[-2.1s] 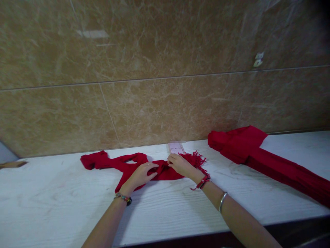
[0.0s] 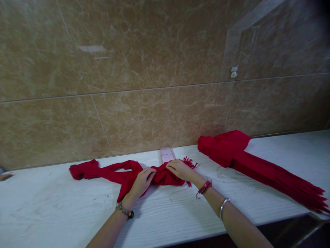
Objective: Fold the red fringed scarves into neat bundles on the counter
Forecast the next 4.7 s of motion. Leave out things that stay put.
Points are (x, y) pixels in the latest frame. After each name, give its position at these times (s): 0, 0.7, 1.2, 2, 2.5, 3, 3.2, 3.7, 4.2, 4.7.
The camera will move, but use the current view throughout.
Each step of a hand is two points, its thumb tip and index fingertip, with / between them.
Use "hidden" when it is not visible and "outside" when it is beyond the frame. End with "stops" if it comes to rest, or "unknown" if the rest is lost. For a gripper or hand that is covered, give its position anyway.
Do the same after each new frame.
red fringed scarf: (162, 176) (161, 176) (164, 177) (157, 178) (158, 167) (159, 169) (165, 171) (167, 167) stops
left hand: (154, 173)/(157, 174) (156, 176)/(159, 178) (157, 180)/(160, 179) (166, 157)/(163, 159) (166, 146)/(164, 147) (156, 148)/(156, 146) (158, 148)/(159, 148) (164, 150)/(165, 149) (165, 151)/(167, 150) (167, 152)/(170, 150)
right hand: (167, 168)/(165, 171) (168, 171)/(167, 174) (172, 176)/(167, 176) (184, 157)/(183, 159) (169, 152)/(163, 150) (173, 141)/(171, 141) (176, 143)/(173, 145) (171, 150)/(168, 149) (172, 148)/(175, 147) (178, 139)/(179, 135)

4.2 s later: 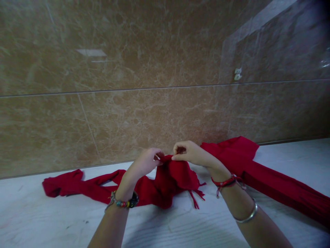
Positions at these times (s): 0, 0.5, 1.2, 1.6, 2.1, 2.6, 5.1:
red fringed scarf: (165, 185) (164, 187) (161, 184) (158, 179) (166, 163) (164, 171) (161, 191)
left hand: (162, 162)/(165, 161) (164, 164)/(168, 161) (162, 163)/(166, 160) (157, 159)/(156, 160) (146, 149)/(148, 155) (143, 141)/(145, 147) (151, 188)/(155, 189)
right hand: (172, 158)/(176, 158) (179, 147)/(180, 143) (182, 136)/(181, 138) (186, 138)/(186, 140) (182, 139)/(181, 141) (184, 136)/(183, 135) unknown

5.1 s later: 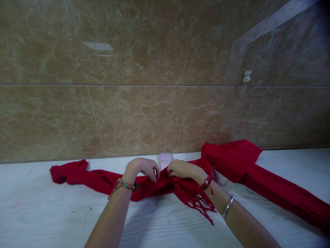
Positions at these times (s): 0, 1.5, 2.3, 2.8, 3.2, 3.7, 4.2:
red fringed scarf: (162, 185) (188, 163) (186, 166) (186, 171) (184, 172) (178, 175) (172, 194)
left hand: (153, 181)/(157, 183) (148, 152)/(150, 151) (157, 144)/(153, 143) (152, 159)/(153, 158) (143, 153)/(147, 152) (148, 139)/(150, 136) (156, 149)/(160, 149)

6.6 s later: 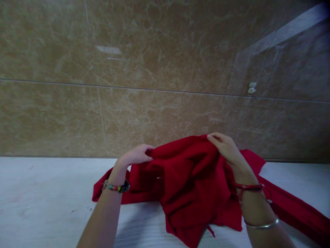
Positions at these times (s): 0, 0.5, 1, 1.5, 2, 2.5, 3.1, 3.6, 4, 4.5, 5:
red fringed scarf: (190, 186) (185, 185) (196, 194) (191, 193) (194, 190) (192, 197) (199, 185) (195, 192) (196, 196) (199, 191) (185, 197)
left hand: (156, 160)/(158, 160) (150, 143)/(151, 143) (164, 160)/(165, 163) (173, 165)/(173, 163) (172, 165)/(171, 168) (172, 159)/(173, 162) (157, 173)/(167, 167) (176, 162)/(179, 163) (180, 158)/(182, 158) (171, 163)/(173, 163) (144, 144)/(142, 147)

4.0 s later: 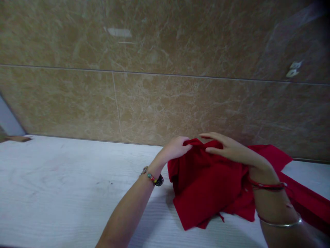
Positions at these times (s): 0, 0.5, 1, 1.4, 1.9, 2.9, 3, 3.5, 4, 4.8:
red fringed scarf: (209, 183) (214, 178) (200, 181) (195, 194) (193, 177) (205, 188) (206, 187) (207, 186) (207, 182) (207, 176)
left hand: (194, 145)/(196, 146) (185, 149)/(187, 150) (159, 129)/(157, 132) (170, 134)/(169, 137) (157, 125)/(156, 128) (180, 148)/(183, 149) (173, 148)/(178, 149) (180, 159)/(178, 160) (177, 151)/(177, 153) (160, 133)/(163, 135)
right hand: (205, 148)/(200, 138) (222, 129)/(219, 129) (208, 137)/(205, 140) (184, 166)/(180, 157) (215, 136)/(212, 139) (199, 138)/(204, 148) (200, 138)/(204, 147) (215, 128)/(215, 136) unknown

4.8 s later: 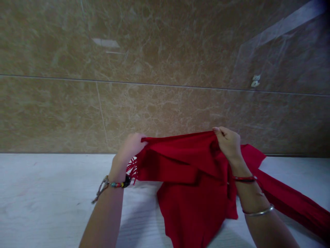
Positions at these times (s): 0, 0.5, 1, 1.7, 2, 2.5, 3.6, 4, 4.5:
red fringed scarf: (193, 183) (188, 190) (123, 219) (152, 218) (168, 205) (160, 203) (158, 211) (164, 217) (172, 213)
left hand: (147, 142)/(150, 144) (108, 142)/(117, 140) outside (106, 189)/(108, 178) (110, 182)/(111, 172) (57, 179)/(62, 180) (38, 233)/(56, 214) (37, 208)/(57, 205) (78, 192)/(86, 184)
right hand: (211, 128)/(213, 139) (189, 160)/(190, 163) (177, 164)/(176, 162) (177, 157)/(176, 158) (113, 194)/(118, 181) (114, 197)/(115, 184) (120, 188)/(123, 179) (130, 182)/(128, 182) (115, 217)/(112, 217)

